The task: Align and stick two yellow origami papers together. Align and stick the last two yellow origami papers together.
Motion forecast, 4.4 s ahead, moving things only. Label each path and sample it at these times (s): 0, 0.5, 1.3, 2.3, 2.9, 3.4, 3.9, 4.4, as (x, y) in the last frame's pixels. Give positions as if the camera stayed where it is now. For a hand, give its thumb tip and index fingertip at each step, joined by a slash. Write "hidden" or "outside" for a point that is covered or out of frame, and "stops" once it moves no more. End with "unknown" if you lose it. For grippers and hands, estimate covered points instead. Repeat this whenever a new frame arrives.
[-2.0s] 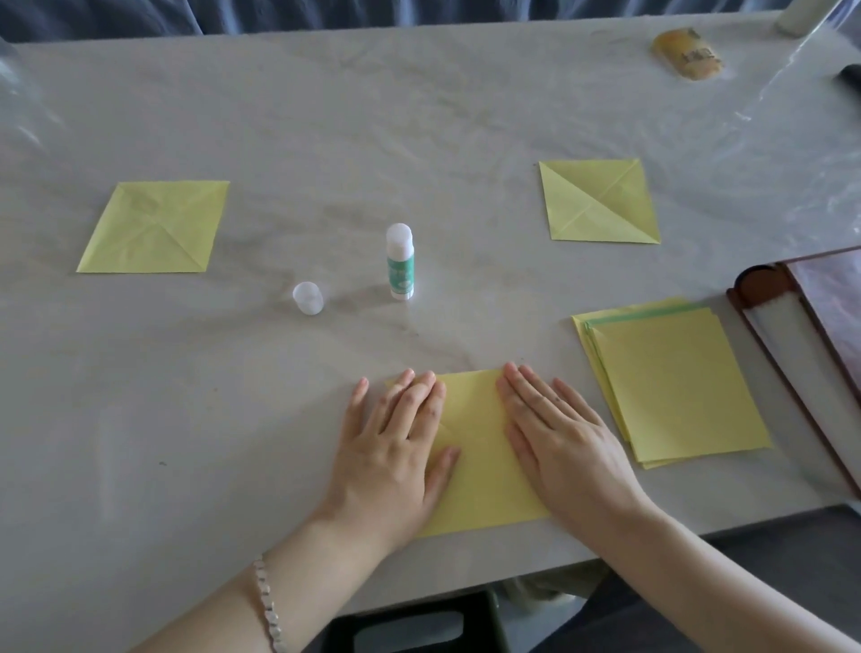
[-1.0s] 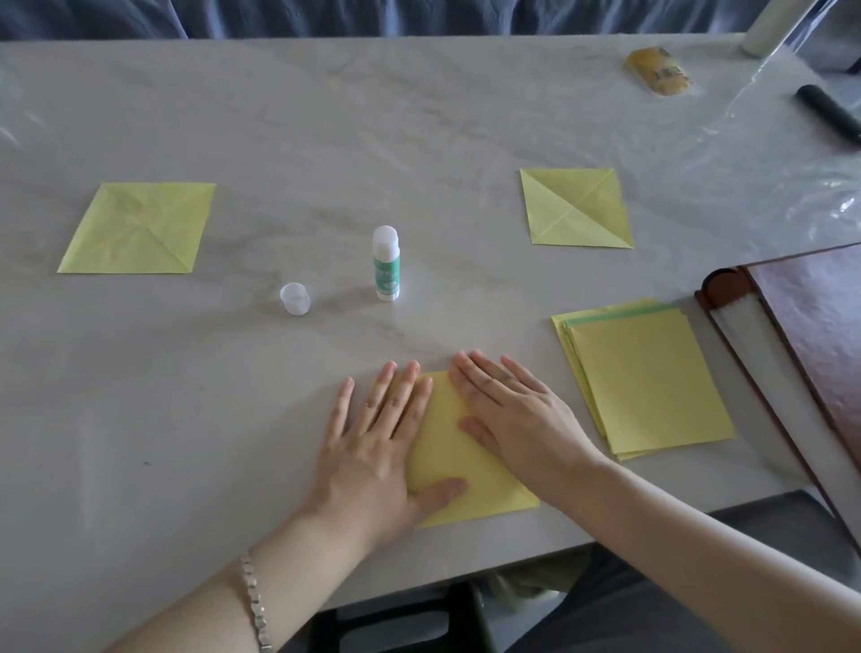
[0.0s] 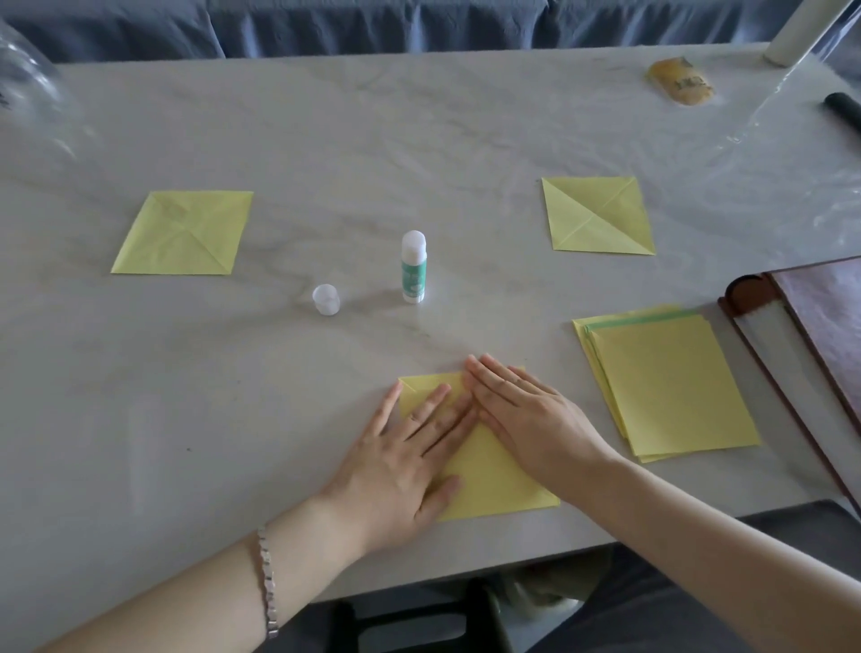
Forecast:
yellow double-layer origami paper: (475, 446) (473, 443) (477, 442) (479, 441) (604, 384) (671, 387) stops
yellow creased origami paper: (596, 214) (596, 214) (596, 214) (596, 214) (596, 214) (596, 214) (599, 215) (612, 126)
left hand: (465, 457)/(471, 392) (406, 516)/(444, 489) (417, 433)/(415, 387) (445, 452)/(414, 395) (516, 381)/(518, 384) (598, 367)/(597, 349) (607, 359)/(589, 321) (480, 218)/(486, 209)
right hand: (477, 389)/(465, 374) (478, 389)/(468, 370) (442, 429)/(434, 396) (523, 409)/(517, 419) (645, 365)/(649, 377) (703, 361)/(704, 344) (627, 233)/(665, 227) (617, 143)/(613, 154)

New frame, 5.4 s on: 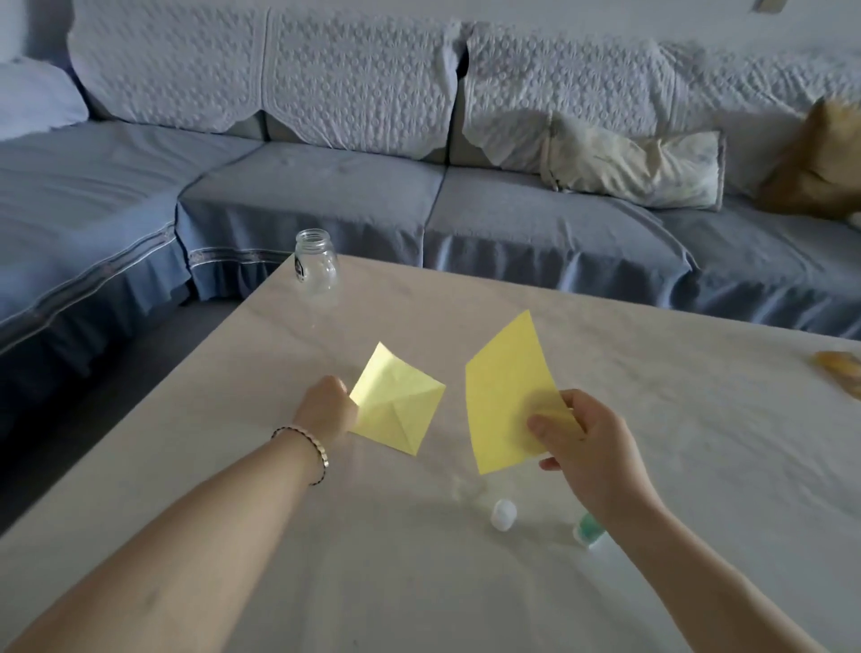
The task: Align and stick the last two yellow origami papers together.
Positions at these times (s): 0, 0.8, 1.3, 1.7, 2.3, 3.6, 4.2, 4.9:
yellow creased origami paper: (515, 396) outside outside outside outside outside outside outside
yellow creased origami paper: (394, 399) outside outside outside hidden hidden hidden hidden
left hand: (342, 412)/(345, 412) outside (533, 647)/(513, 591) outside/(542, 567) outside/(518, 612) outside/(507, 644) outside outside/(559, 634)
right hand: (529, 415)/(528, 415) outside outside outside outside outside outside outside

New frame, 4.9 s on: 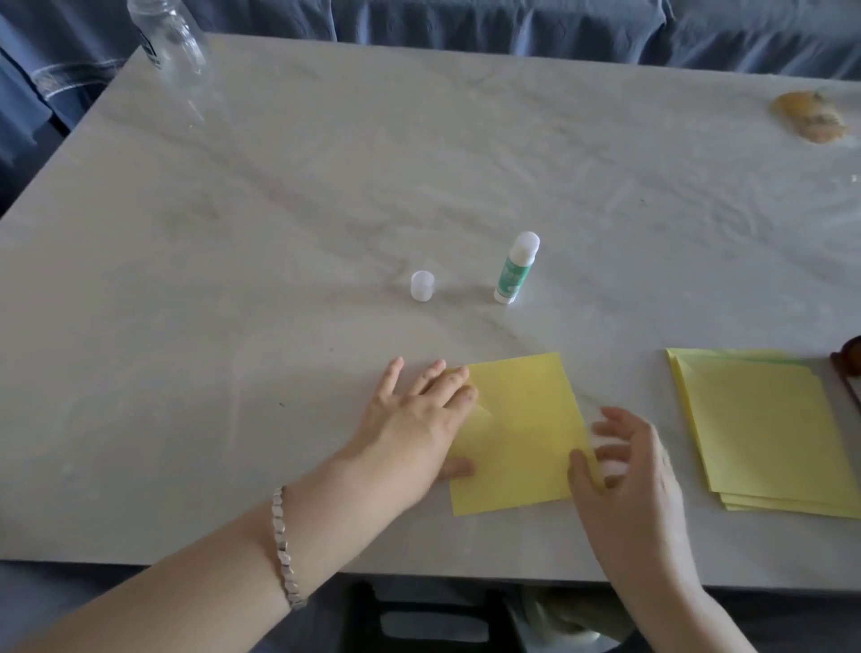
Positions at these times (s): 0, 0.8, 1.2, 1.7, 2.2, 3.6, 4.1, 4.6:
left hand: (481, 450)/(478, 372) (476, 453)/(472, 369) (512, 444)/(466, 364) (531, 468)/(492, 397) (539, 471)/(502, 390) (490, 425)/(462, 373) (507, 426)/(447, 374) (506, 435)/(450, 379)
right hand: (571, 450)/(589, 408) (490, 387)/(484, 365) (538, 374)/(529, 357) (537, 397)/(526, 353) (542, 461)/(539, 399) (536, 389)/(532, 366) (561, 406)/(576, 372) (556, 405)/(568, 417)

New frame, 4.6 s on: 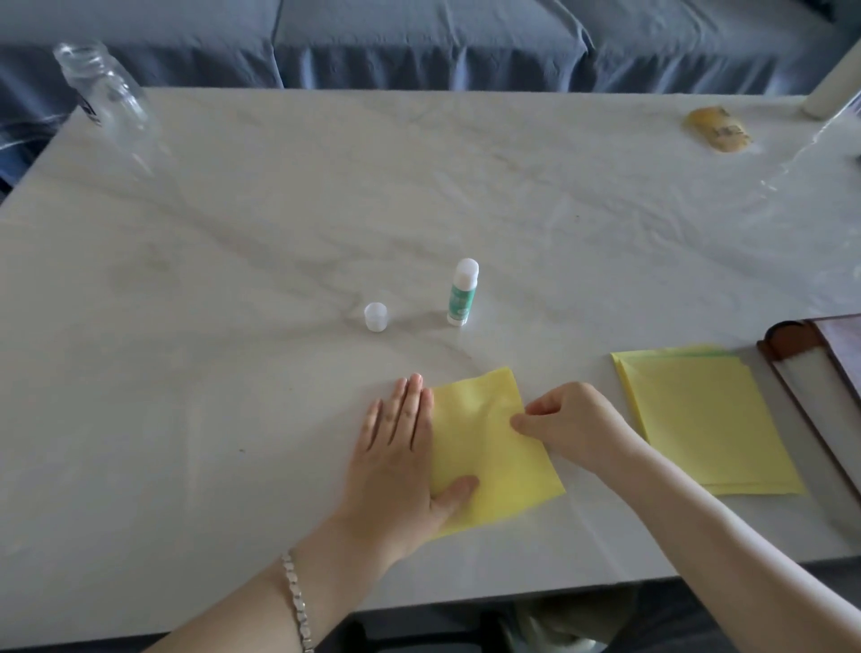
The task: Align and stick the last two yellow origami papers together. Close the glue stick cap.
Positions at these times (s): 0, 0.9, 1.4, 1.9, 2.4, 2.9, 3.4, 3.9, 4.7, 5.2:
yellow creased origami paper: (474, 451) (729, 407) (738, 425) (739, 407) stops
green and white glue stick: (463, 292) (463, 292) (463, 292) (463, 292) (425, 267) (502, 215) (590, 256) (648, 247) (599, 263) (595, 257)
translucent white glue cap: (375, 316) (375, 316) (375, 316) (377, 317) (378, 318) (392, 273) hidden hidden (507, 342) (496, 345)
left hand: (468, 454)/(411, 404) (619, 393)/(618, 388) (644, 400)/(638, 369) (437, 281)/(434, 272) (395, 320)/(364, 281) (422, 280)/(423, 269) (573, 299)/(530, 328) (605, 259)/(576, 290) (525, 250)/(559, 323) (543, 264)/(538, 337)
right hand: (513, 419)/(527, 429) (753, 396)/(761, 384) (759, 411)/(766, 396) (517, 327)/(536, 275) (411, 270)/(438, 241) (482, 219)/(493, 204) (602, 251)/(564, 245) (659, 252)/(618, 236) (632, 248)/(578, 237) (627, 246)/(562, 233)

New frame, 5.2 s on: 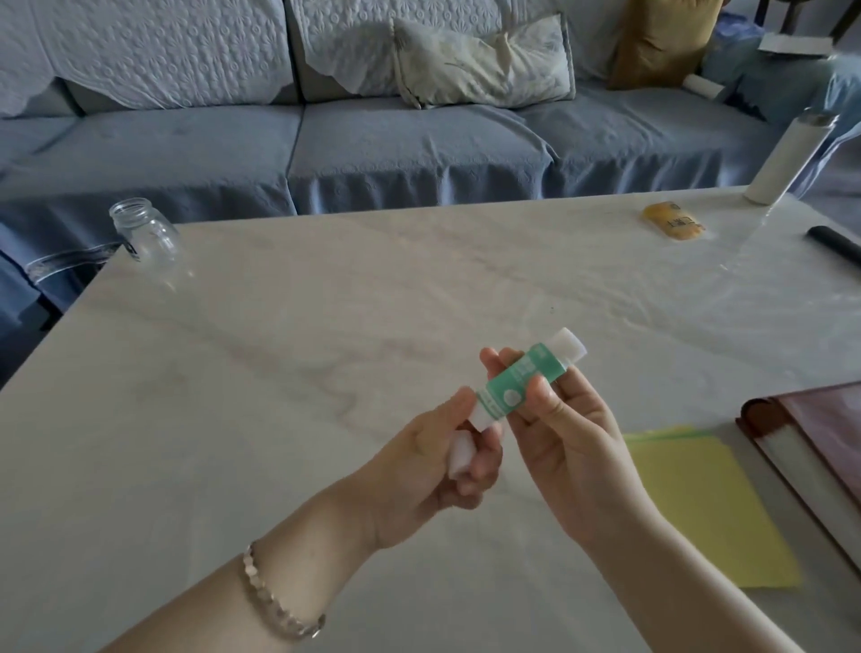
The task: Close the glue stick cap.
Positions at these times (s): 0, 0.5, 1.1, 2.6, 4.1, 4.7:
green and white glue stick: (526, 380) (529, 386) (568, 372) (527, 433) (492, 448) (520, 337)
translucent white glue cap: (460, 454) (455, 424) (462, 430) (480, 430) (469, 446) (535, 320)
left hand: (491, 383)/(494, 446) (510, 415)/(490, 394) (495, 404)/(483, 398) (463, 300)/(539, 343) (475, 315)/(479, 307) (396, 395)/(410, 406)
right hand: (543, 375)/(507, 353) (532, 387)/(518, 373) (580, 368)/(556, 348) (521, 441)/(553, 449) (472, 436)/(509, 448) (502, 340)/(512, 337)

